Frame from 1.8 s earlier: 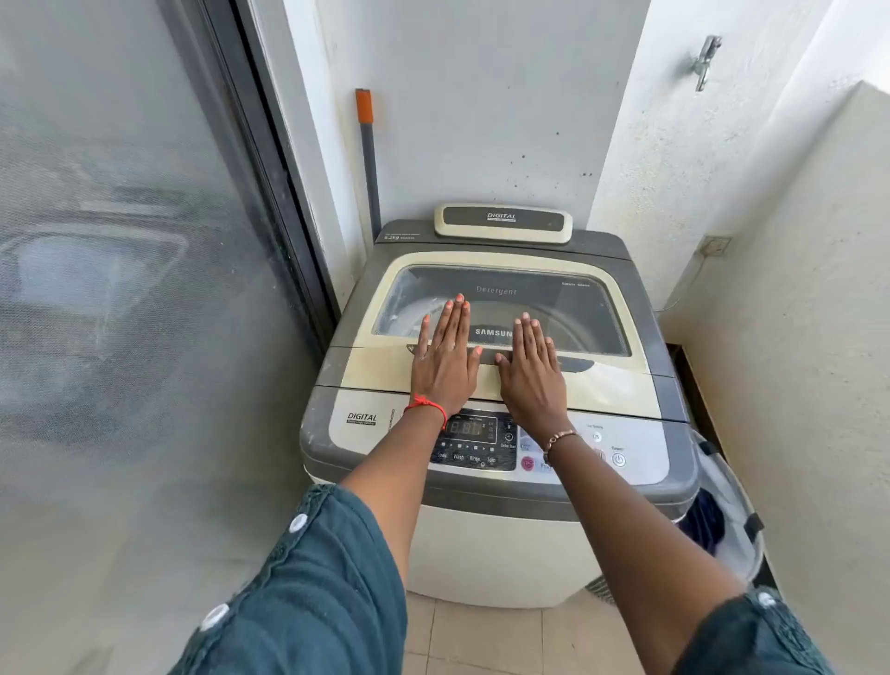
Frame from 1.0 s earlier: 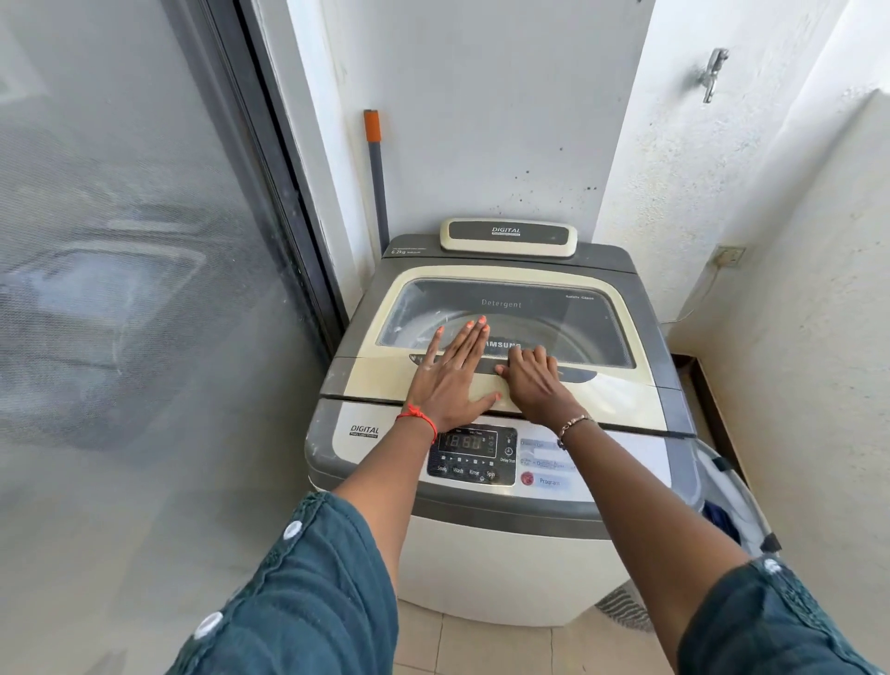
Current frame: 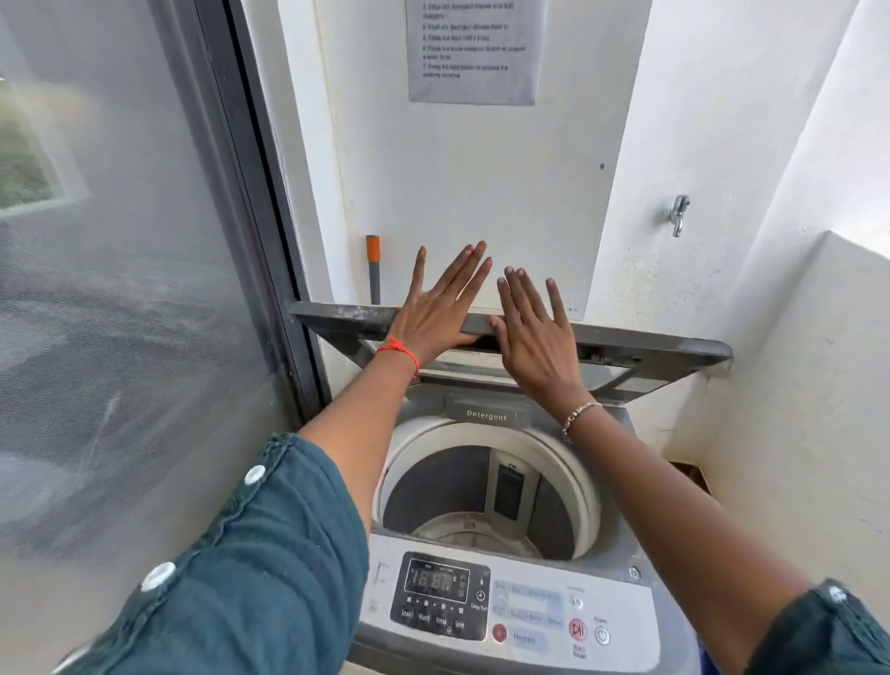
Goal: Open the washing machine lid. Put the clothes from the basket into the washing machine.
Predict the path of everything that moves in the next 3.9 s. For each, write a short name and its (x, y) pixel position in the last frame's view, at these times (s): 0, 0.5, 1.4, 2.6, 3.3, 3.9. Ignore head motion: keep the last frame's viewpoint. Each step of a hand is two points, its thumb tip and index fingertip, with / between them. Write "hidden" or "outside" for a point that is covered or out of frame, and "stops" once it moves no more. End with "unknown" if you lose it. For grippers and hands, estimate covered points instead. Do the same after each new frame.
washing machine lid with window: (501, 359) (497, 313) (497, 294) (508, 309) stops
left hand: (472, 337)/(475, 258) (485, 265)/(474, 191) (490, 248)/(474, 203) (595, 331)/(613, 274) (815, 528)/(866, 475) (717, 640)/(748, 608)
right hand: (495, 318)/(508, 284) (507, 245)/(524, 222) (531, 245)/(521, 201) (606, 306)/(626, 269) (862, 538)/outside (768, 654)/(792, 608)

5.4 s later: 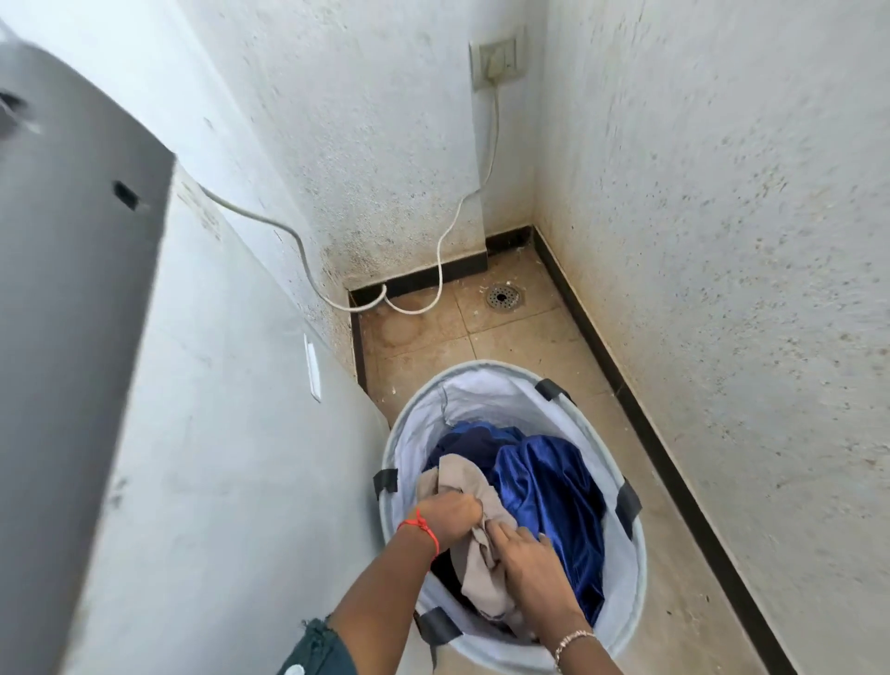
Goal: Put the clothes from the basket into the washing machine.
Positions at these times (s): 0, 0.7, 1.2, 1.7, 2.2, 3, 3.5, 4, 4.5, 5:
beige cloth: (470, 529) (383, 270) outside (151, 502) stops
royal blue satin cloth: (553, 508) (553, 508) (553, 508) (553, 508) (553, 508) (553, 508) (553, 508) (524, 511) (523, 516) (509, 530)

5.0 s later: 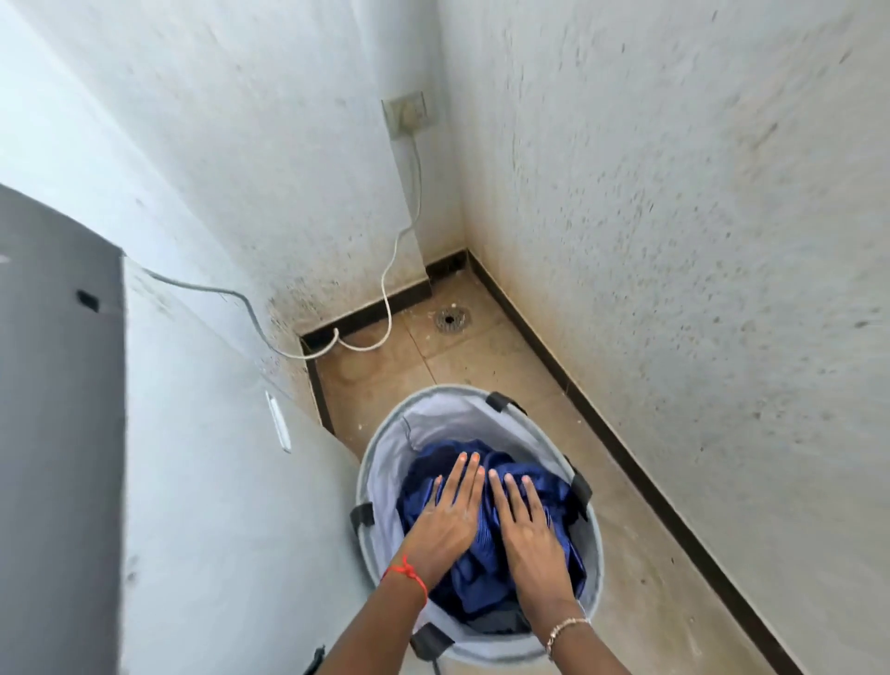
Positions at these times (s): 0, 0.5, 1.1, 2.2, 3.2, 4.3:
royal blue satin cloth: (484, 536) (316, 566) hidden outside outside outside
left hand: (460, 513)/(474, 455) (200, 391)/(124, 173) unknown
right hand: (514, 578)/(508, 462) (393, 520)/(334, 328) unknown

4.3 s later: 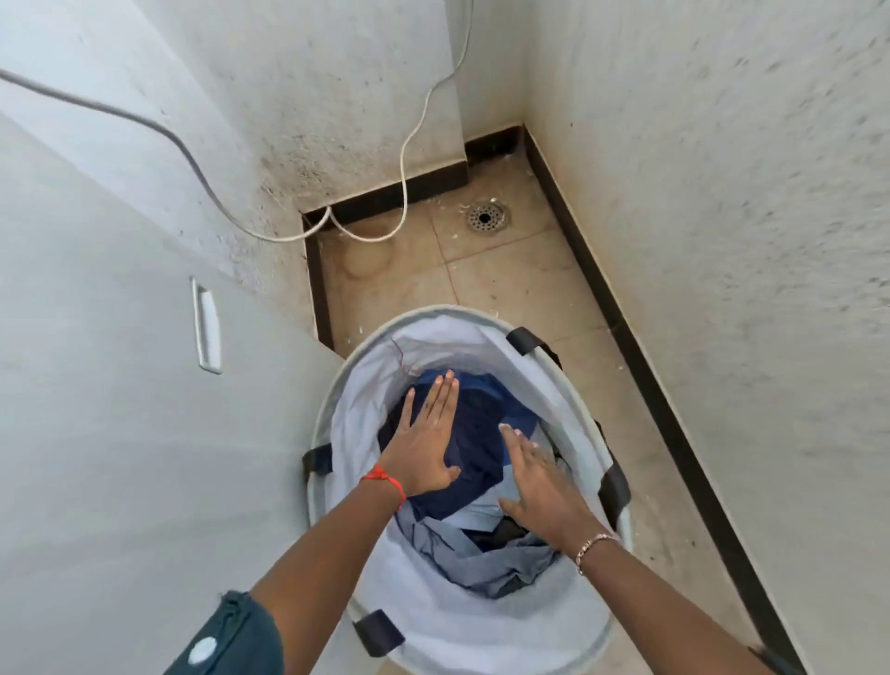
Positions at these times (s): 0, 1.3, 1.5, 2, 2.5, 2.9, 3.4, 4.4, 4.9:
navy and light blue garment: (470, 438) (452, 434) (442, 453) (274, 504) hidden hidden outside hidden hidden
left hand: (463, 462)/(455, 378) (441, 461)/(433, 421) (437, 477)/(422, 424) (273, 495)/(177, 345) unknown
right hand: (496, 490)/(506, 416) (469, 476)/(455, 433) (459, 513)/(456, 419) (325, 502)/(303, 335) unknown

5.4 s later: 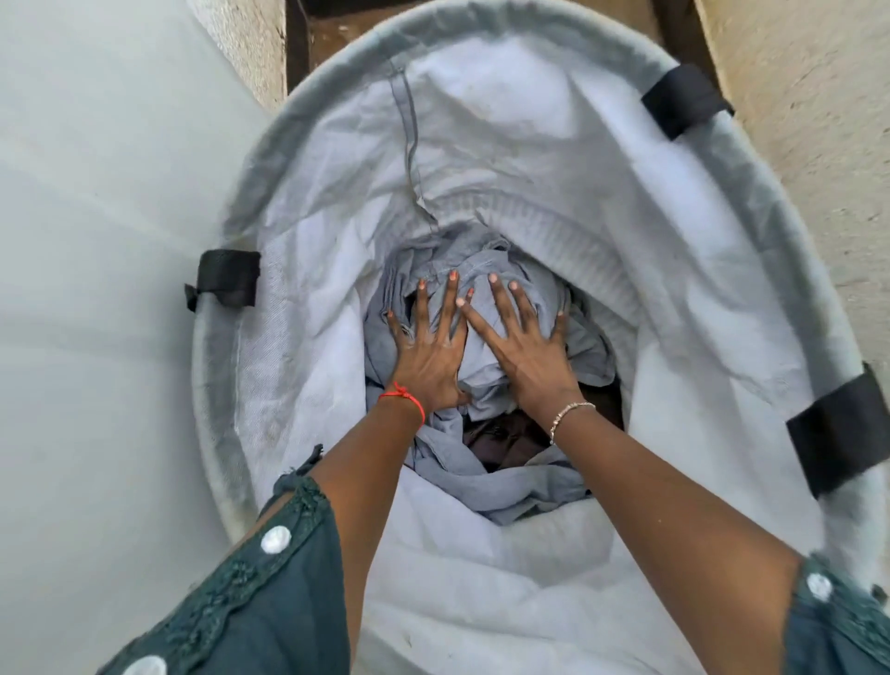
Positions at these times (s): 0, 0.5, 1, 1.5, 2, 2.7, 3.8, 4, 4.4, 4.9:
left hand: (489, 387)/(461, 288) (442, 350)/(453, 302) (454, 360)/(467, 294) unknown
right hand: (505, 366)/(466, 296) (523, 353)/(480, 296) (542, 374)/(503, 330) unknown

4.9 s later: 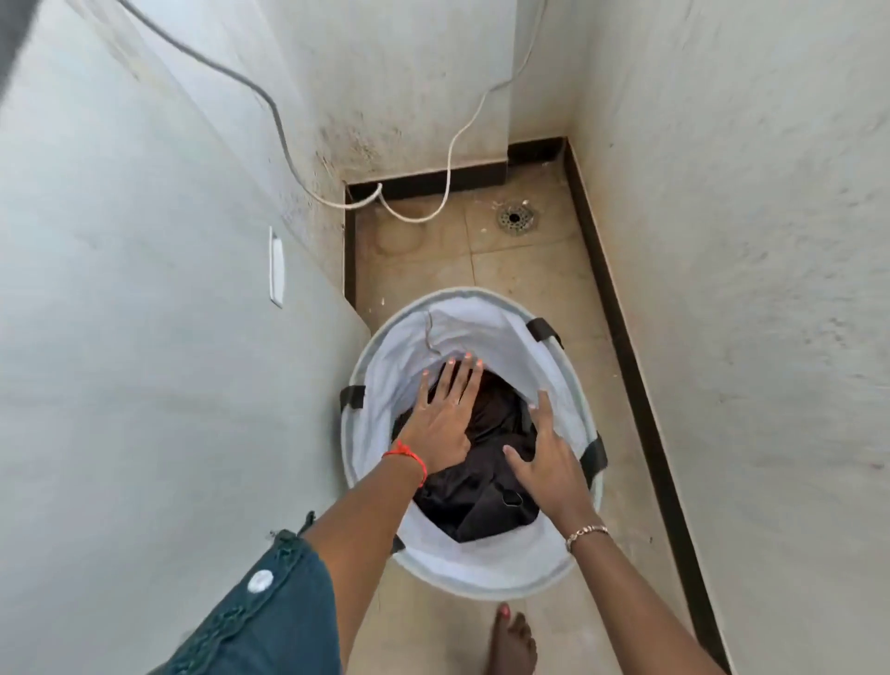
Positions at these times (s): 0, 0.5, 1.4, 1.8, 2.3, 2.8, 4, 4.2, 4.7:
dark brown curtain with eyelets: (476, 459) (476, 459) (459, 444) (457, 454) (349, 570) hidden hidden hidden outside
left hand: (460, 429)/(477, 360) (445, 494)/(449, 417) (451, 467)/(459, 441) (447, 452)/(457, 420) (423, 516)/(440, 452) unknown
right hand: (505, 445)/(545, 382) (478, 498)/(484, 420) (488, 469)/(470, 434) (488, 460)/(472, 416) (454, 562)/(452, 464) unknown

